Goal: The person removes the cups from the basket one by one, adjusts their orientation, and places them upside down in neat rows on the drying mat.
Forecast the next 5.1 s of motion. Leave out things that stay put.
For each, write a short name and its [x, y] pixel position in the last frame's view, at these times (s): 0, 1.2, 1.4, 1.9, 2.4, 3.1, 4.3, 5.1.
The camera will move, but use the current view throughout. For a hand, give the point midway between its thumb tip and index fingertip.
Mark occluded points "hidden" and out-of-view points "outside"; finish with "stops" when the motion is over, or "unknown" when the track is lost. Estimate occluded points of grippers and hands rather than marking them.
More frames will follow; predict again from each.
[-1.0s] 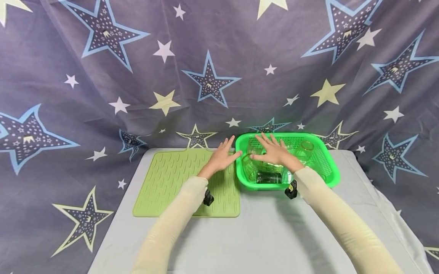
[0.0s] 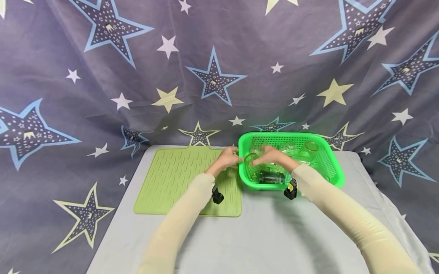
yellow glass cup: [253, 167] [253, 167] [253, 167] [252, 166] [253, 162] [258, 151] [268, 131] [266, 133]
right hand: [249, 155] [248, 163] [248, 163] [249, 162] [250, 161] [254, 146] [273, 124] [269, 126]

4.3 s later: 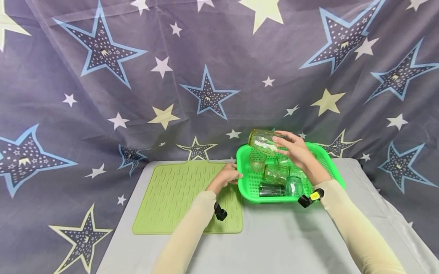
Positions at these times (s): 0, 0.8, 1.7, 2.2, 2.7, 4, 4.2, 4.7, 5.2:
yellow glass cup: [264, 142] [262, 144] [255, 153] [250, 155] [248, 154] [203, 155] [197, 157] [181, 170] [176, 174]
left hand: [235, 171] [234, 167] [237, 146] [235, 147] [235, 147] [196, 147] [191, 150] [177, 160] [172, 165]
right hand: [268, 134] [265, 137] [258, 145] [253, 147] [252, 147] [263, 159] [265, 163] [269, 166] [272, 171]

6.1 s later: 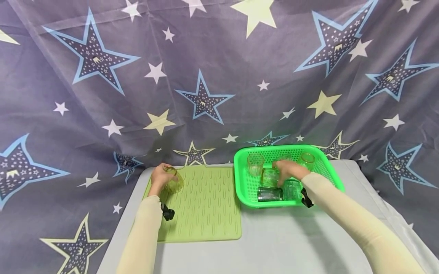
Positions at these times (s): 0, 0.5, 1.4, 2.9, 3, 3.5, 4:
yellow glass cup: [272, 177] [271, 177] [266, 174] [267, 157] [267, 156] [263, 154] [261, 154]
left hand: [170, 173] [169, 173] [169, 173] [169, 172] [169, 172] [169, 170] [185, 149]
right hand: [268, 176] [268, 176] [261, 171] [270, 150] [269, 149] [268, 146] [265, 146]

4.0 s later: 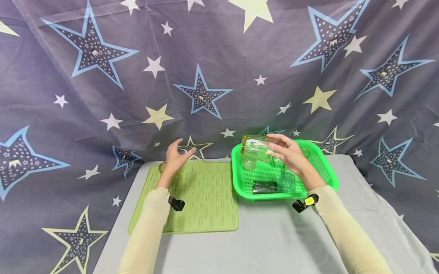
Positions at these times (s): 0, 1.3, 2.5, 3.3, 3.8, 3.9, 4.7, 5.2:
yellow glass cup: [257, 148] [241, 149] [218, 150] [196, 159] [191, 169] stops
left hand: [183, 144] [229, 144] [209, 144] [193, 155] [190, 162] stops
right hand: [262, 140] [245, 142] [254, 144] [245, 167] [244, 174] [245, 176] [246, 183] [245, 183]

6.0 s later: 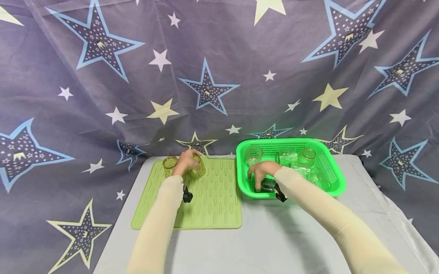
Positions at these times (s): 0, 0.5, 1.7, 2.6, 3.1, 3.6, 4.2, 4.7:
dark gray glass cup: [268, 185] [266, 183] [262, 167] [269, 156] [268, 153] [262, 147] [254, 147] [252, 146]
left hand: [195, 162] [195, 162] [195, 162] [195, 161] [203, 148] [228, 132] [240, 140] [237, 139]
right hand: [246, 183] [246, 183] [261, 165] [272, 153] [271, 151] [266, 143] [259, 145] [256, 142]

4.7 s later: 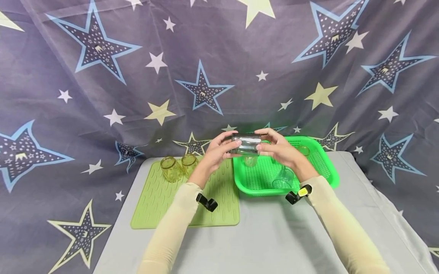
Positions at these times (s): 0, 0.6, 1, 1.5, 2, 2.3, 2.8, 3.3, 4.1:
dark gray glass cup: [246, 144] [228, 140] [215, 144] [213, 149] [213, 157] [214, 160] [212, 163] stops
teal glass cup: [283, 180] [283, 180] [283, 180] [283, 180] [283, 180] [283, 180] [283, 180] [275, 181] [272, 179]
left hand: [232, 138] [216, 133] [208, 136] [207, 141] [211, 149] [212, 153] [211, 155] [211, 158] [213, 159]
right hand: [250, 140] [250, 151] [259, 167] [271, 174] [274, 178] [274, 179] [273, 181] [272, 184] [271, 185]

